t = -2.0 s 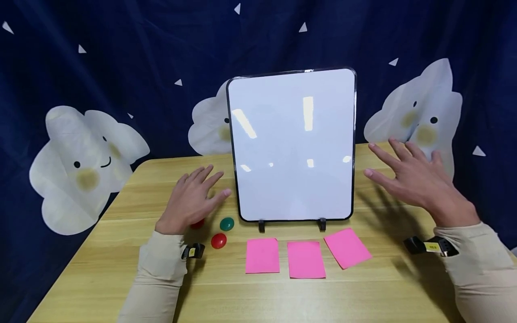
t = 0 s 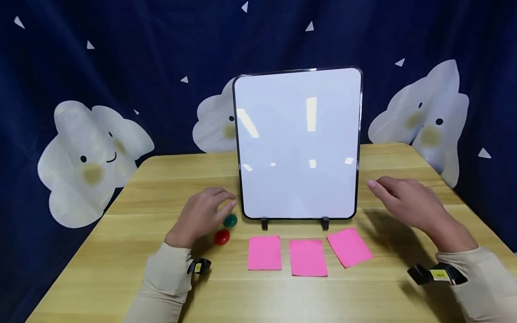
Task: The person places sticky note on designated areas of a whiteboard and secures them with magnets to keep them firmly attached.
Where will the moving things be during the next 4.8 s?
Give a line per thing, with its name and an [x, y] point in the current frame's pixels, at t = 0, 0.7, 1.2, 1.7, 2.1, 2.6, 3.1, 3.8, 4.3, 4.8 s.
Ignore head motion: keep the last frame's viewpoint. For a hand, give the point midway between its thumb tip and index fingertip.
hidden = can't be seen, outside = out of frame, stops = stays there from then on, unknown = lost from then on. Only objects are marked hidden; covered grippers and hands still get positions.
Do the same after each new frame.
left hand: [233, 203] [235, 211] [235, 217] [225, 216] [225, 223] [224, 227] [222, 230] stops
right hand: [372, 190] [370, 205] [361, 217] [351, 225] [352, 230] [352, 233] [352, 233] [354, 233] stops

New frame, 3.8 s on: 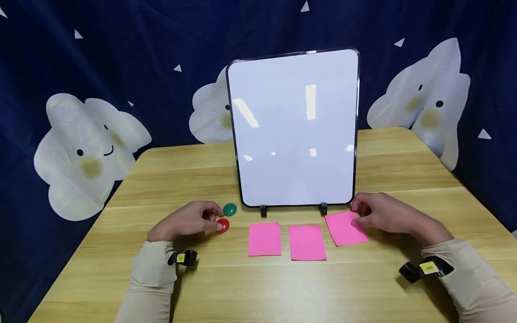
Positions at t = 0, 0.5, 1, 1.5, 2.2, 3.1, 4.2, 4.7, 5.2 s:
pink sticky note: [347, 229] [346, 228] [346, 229] [347, 229] [347, 228] [345, 225] [344, 195] [342, 181] [339, 162]
right hand: [352, 219] [353, 219] [355, 220] [356, 221] [355, 219] [352, 213] [356, 187] [355, 173] [352, 154]

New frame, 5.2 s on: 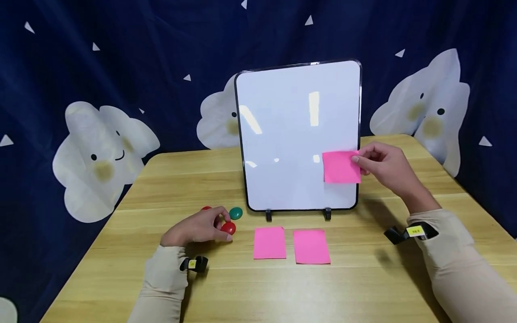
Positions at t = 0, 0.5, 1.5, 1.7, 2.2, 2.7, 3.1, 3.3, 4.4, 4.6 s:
pink sticky note: [342, 167] [339, 154] [339, 148] stops
right hand: [355, 159] [353, 147] [353, 138] stops

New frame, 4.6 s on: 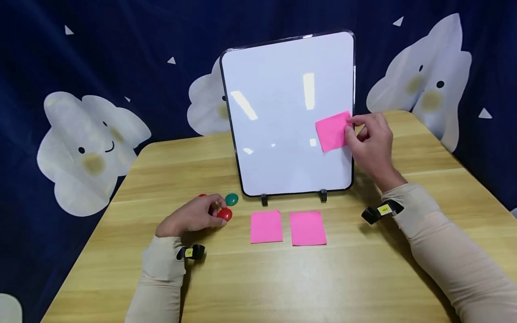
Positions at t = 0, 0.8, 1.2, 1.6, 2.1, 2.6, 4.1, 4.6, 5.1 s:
red round magnet: [225, 214] [224, 204] [228, 199] [230, 200] [231, 196] [245, 191] [288, 155] [301, 141] [316, 132]
left hand: [223, 217] [224, 208] [227, 202] [230, 202] [232, 200] [245, 195] [288, 157] [302, 142] [317, 134]

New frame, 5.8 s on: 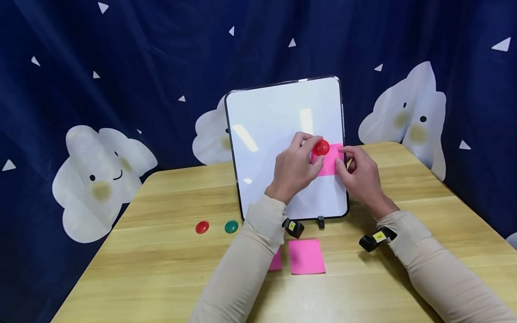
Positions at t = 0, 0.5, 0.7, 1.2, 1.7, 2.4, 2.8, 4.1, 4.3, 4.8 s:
left hand: [321, 147] [323, 144] [324, 145] [325, 143] [325, 144] [312, 153] [289, 173] [255, 216] [251, 217] [239, 215]
right hand: [339, 155] [339, 154] [339, 154] [338, 154] [338, 154] [341, 152] [339, 155] [306, 193] [301, 200] [296, 221]

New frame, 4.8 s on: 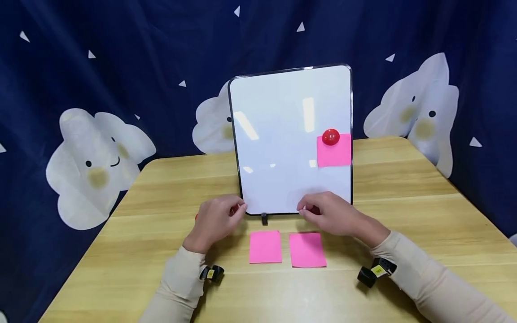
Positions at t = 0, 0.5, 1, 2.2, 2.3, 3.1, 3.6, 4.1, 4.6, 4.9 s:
pink sticky note: [308, 250] [308, 250] [308, 250] [306, 247] [305, 247] [302, 236] [297, 225] [297, 218] [298, 207] [300, 200]
left hand: [241, 209] [227, 206] [228, 211] [232, 214] stops
right hand: [299, 216] [304, 233] [309, 240] [309, 238] [308, 237] [305, 227] [307, 218] [304, 212] [307, 201] [310, 195]

